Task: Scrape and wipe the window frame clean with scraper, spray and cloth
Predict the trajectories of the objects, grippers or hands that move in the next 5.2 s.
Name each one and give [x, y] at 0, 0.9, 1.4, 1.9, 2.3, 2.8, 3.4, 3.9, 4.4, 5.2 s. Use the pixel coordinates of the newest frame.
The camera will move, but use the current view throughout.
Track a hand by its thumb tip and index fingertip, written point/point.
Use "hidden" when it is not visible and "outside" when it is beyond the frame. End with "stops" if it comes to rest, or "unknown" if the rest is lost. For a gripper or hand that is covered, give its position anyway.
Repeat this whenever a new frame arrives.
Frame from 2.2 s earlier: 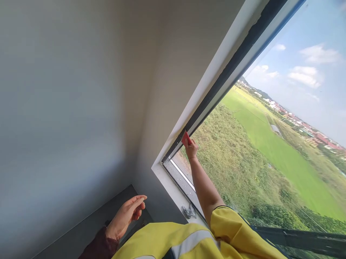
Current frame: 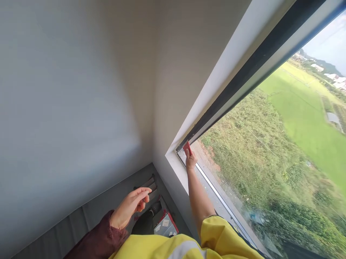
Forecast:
red plastic scraper: [187, 149] [181, 153] [181, 155] [186, 152] [180, 155] stops
left hand: [149, 191]/[151, 192] [151, 186]/[151, 190] [148, 185]/[149, 189] [149, 185]/[150, 189] [152, 184]/[154, 188] [155, 185]/[157, 189] stops
right hand: [188, 150]/[187, 150] [180, 154]/[179, 155] [181, 158]/[180, 158] [185, 157]/[184, 158] [179, 157]/[180, 157] stops

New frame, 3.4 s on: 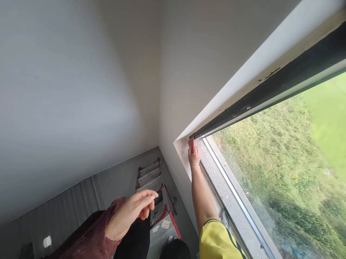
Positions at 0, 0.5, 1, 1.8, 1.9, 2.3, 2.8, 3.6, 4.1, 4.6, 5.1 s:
red plastic scraper: [191, 145] [192, 146] [191, 146] [190, 145] [193, 148] [191, 146] [191, 145] [190, 142] [198, 157] [204, 144] [205, 143]
left hand: [155, 195]/[157, 199] [155, 196]/[156, 199] [157, 197]/[159, 201] [155, 195]/[157, 200] [154, 196]/[156, 200] [152, 199]/[157, 202] [149, 198]/[155, 201] [135, 198]/[143, 199] [132, 202]/[139, 202] [153, 208]/[156, 207] [147, 206]/[150, 206]
right hand: [191, 148]/[191, 145] [191, 148]/[190, 146] [189, 147]/[189, 146] [190, 147]/[190, 147] [191, 150]/[191, 149] [193, 148]/[194, 151] [194, 149]/[193, 150] [194, 148]/[194, 149] [200, 160]/[200, 162] [205, 145]/[204, 148] [201, 146]/[199, 148]

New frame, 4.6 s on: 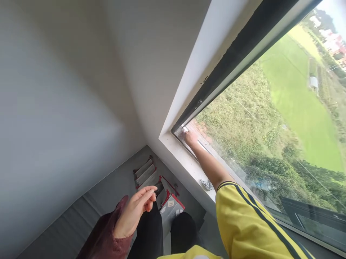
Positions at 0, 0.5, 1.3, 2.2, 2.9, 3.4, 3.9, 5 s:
red plastic scraper: [185, 131] [186, 130] [186, 136] [185, 134] [188, 145] [193, 154] [200, 158] [203, 169]
left hand: [153, 190]/[156, 190] [148, 190]/[152, 190] [152, 187]/[153, 188] [156, 183]/[157, 184] [160, 185]/[159, 186] [168, 186]/[166, 186] [178, 188]/[175, 188] [188, 189]/[185, 190]
right hand: [186, 132]/[186, 134] [184, 134]/[183, 136] [184, 139]/[183, 139] [179, 140]/[179, 138] [186, 149]/[186, 148] [194, 156]/[192, 155] [199, 162]/[197, 161] [205, 169]/[203, 168]

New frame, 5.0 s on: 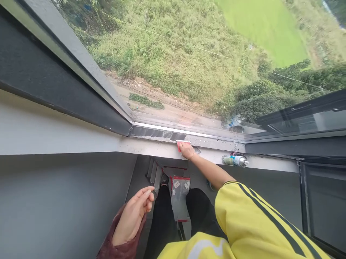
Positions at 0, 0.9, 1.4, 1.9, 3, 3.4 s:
red plastic scraper: [182, 145] [197, 148] [205, 147] [214, 142] [223, 143] [231, 147]
left hand: [151, 189]/[154, 188] [180, 183]/[179, 183] [182, 180]/[181, 180] [191, 178]/[189, 178] [215, 178]/[211, 180] [212, 177]/[207, 179]
right hand: [182, 144]/[181, 143] [198, 148]/[196, 147] [207, 148]/[204, 147] [214, 148]/[211, 146] [227, 146]/[227, 147] [233, 150]/[230, 147]

